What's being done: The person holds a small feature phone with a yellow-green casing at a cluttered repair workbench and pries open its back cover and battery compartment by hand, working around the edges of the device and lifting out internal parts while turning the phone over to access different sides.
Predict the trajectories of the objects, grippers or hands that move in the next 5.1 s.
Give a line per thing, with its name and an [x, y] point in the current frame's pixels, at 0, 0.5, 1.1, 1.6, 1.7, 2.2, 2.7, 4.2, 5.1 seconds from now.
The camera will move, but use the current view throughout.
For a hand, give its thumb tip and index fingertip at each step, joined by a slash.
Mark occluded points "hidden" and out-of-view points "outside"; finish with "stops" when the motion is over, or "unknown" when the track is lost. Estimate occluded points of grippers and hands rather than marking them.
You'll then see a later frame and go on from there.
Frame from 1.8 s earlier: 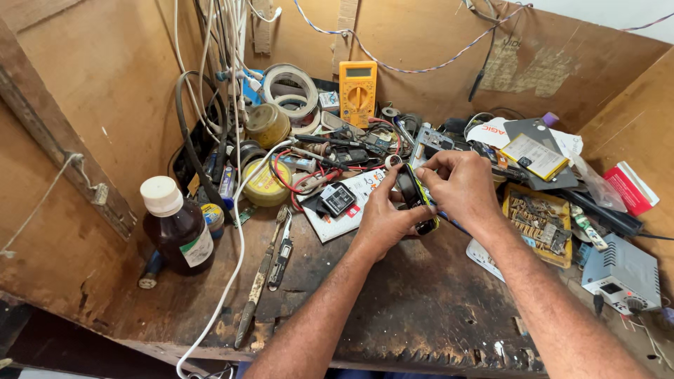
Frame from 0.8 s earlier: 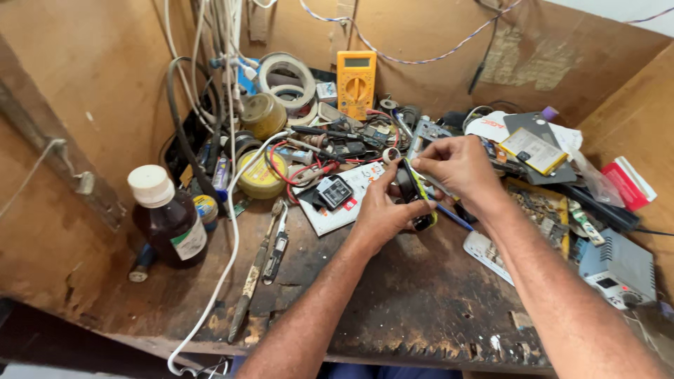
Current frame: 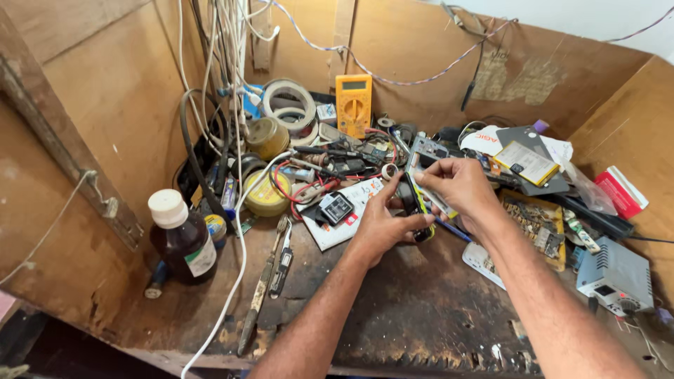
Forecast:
yellow-green and black feature phone: [415, 204] [417, 206] [408, 189] [393, 186] [392, 186] [385, 191] [400, 188] [400, 201] [403, 205]
flat metal pry tool with blue and yellow bands: [438, 203] [436, 196] [473, 192] [464, 213] [460, 214] [435, 225] [441, 231] hidden hidden
left hand: [430, 219]/[401, 173] [429, 222]/[401, 173] [412, 205]/[399, 161] [384, 182]/[394, 170] [382, 183]/[391, 168] [384, 190]/[379, 164] [388, 185]/[382, 160] [413, 221]/[389, 165] [413, 218]/[398, 171]
right hand: [415, 172]/[418, 182] [412, 176]/[421, 185] [452, 171]/[449, 183] [432, 199]/[438, 207] [431, 202]/[434, 207] [413, 210]/[411, 195] [430, 210]/[444, 178] [417, 195]/[411, 187] [409, 191]/[396, 172]

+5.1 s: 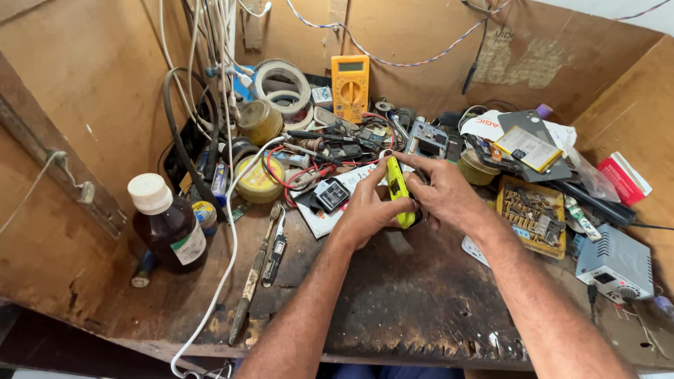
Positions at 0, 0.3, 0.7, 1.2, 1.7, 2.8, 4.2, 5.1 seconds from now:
flat metal pry tool with blue and yellow bands: hidden hidden hidden [447, 177] [424, 196] hidden hidden [438, 198]
left hand: [411, 205]/[395, 157] [413, 207]/[402, 160] [410, 201]/[397, 160] [414, 202]/[390, 158] [414, 203]/[386, 155] [415, 194]/[386, 157] [418, 190]/[381, 161] [414, 204]/[390, 154]
right hand: [407, 177]/[394, 158] [406, 174]/[393, 162] [401, 171]/[393, 160] [439, 163]/[436, 174] [420, 174]/[417, 176] [408, 177]/[413, 175] [404, 177]/[409, 175] [413, 164]/[413, 170]

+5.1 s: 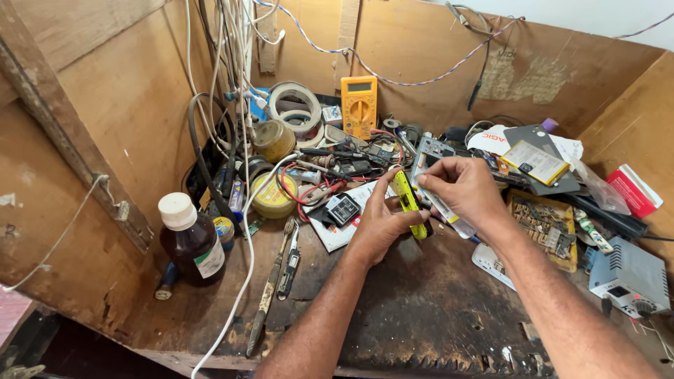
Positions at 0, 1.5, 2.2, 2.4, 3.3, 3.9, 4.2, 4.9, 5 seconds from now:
flat metal pry tool with blue and yellow bands: [447, 212] [439, 215] [438, 213] [439, 218] [458, 200] [443, 211] [452, 219] stops
left hand: [423, 218]/[398, 169] [426, 214]/[397, 172] [426, 215]/[398, 175] [426, 214]/[397, 174] [431, 216]/[400, 167] [415, 201]/[388, 164] stops
right hand: [421, 179]/[422, 185] [411, 179]/[414, 178] [412, 178]/[415, 176] [411, 178]/[413, 176] [441, 167]/[440, 173] [422, 216]/[424, 207] [428, 219]/[428, 210] stops

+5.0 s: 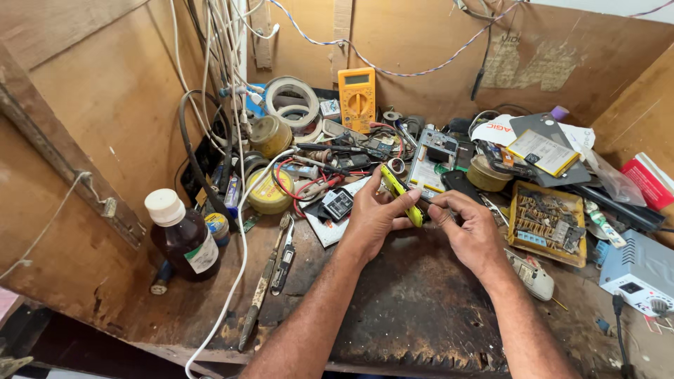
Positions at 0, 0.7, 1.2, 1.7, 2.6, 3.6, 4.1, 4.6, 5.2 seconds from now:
flat metal pry tool with blue and yellow bands: [451, 215] [430, 195] [426, 196] [421, 183] hidden hidden hidden [438, 209] hidden
left hand: [416, 193]/[395, 163] [424, 201]/[393, 160] [421, 200]/[394, 162] [427, 201]/[395, 162] [429, 197]/[392, 163] [423, 194]/[400, 166] [425, 193]/[399, 166] [427, 195]/[402, 174] [420, 193]/[398, 166]
right hand: [429, 210]/[430, 209] [426, 174]/[421, 180] [413, 169]/[417, 172] [418, 167]/[423, 163] [409, 172]/[411, 168] [406, 179]/[409, 175] [406, 170]/[405, 170] [408, 169]/[409, 167] [405, 177]/[408, 171]

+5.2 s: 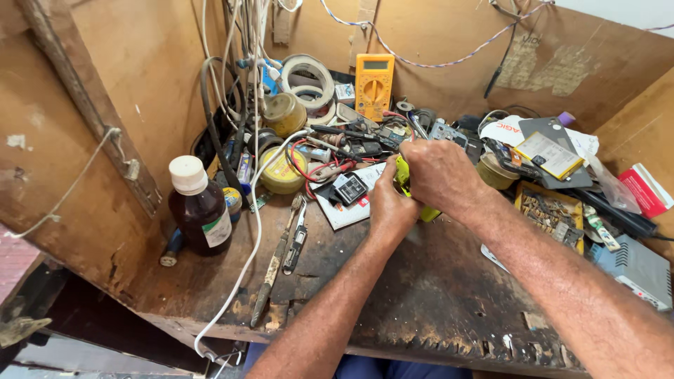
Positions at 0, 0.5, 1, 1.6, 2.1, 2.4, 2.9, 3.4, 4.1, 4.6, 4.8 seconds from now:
yellow-green and black feature phone: [411, 187] [410, 187] [414, 187] [416, 187] [412, 187] [409, 188] [419, 188] [421, 189] [427, 181] stops
flat metal pry tool with blue and yellow bands: hidden hidden [445, 199] [446, 198] [443, 193] [442, 190] [440, 185] [442, 185] [463, 201] [455, 209] [458, 207]
left hand: [428, 185]/[408, 156] [429, 186]/[407, 154] [434, 188]/[408, 161] [436, 192]/[406, 162] [435, 189]/[405, 154] [429, 189]/[403, 151] [441, 191]/[411, 158] [443, 193]/[402, 153] [439, 203]/[414, 140] [430, 203]/[414, 146] [431, 203]/[417, 144]
right hand: [415, 168]/[418, 163] [412, 166]/[416, 161] [417, 160]/[417, 157] [417, 155]/[418, 152] [413, 162]/[419, 157] [409, 166]/[413, 162] [420, 159]/[424, 159] [423, 160]/[429, 162] [443, 168]/[446, 175] [446, 174]/[446, 179] [447, 173]/[448, 178]

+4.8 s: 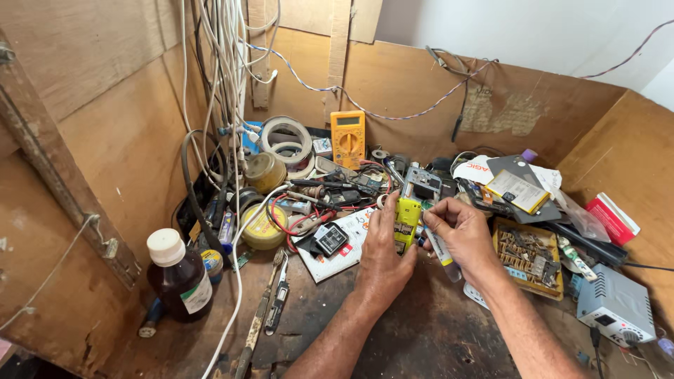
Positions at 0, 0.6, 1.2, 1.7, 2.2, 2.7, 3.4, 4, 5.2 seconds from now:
yellow-green and black feature phone: [406, 225] [410, 228] [405, 226] [401, 224] [399, 226] [400, 229] [405, 230] [397, 219] [393, 217]
flat metal pry tool with blue and yellow bands: [439, 247] [434, 232] [463, 229] [452, 247] [452, 255] [446, 256] [450, 254] [465, 252] [445, 264]
left hand: [412, 246]/[392, 191] [409, 248]/[396, 193] [422, 230]/[407, 194] [399, 219]/[391, 193] [410, 228]/[384, 195] [409, 228]/[383, 197] [413, 230]/[393, 198] [393, 211]/[388, 198] [392, 218]/[371, 192]
right hand: [425, 215]/[427, 219] [431, 217]/[432, 222] [450, 203]/[447, 210] [409, 251]/[414, 223] [418, 248]/[418, 230] [422, 242]/[420, 228] [432, 233]/[430, 231] [438, 228]/[435, 233] [425, 232]/[407, 241]

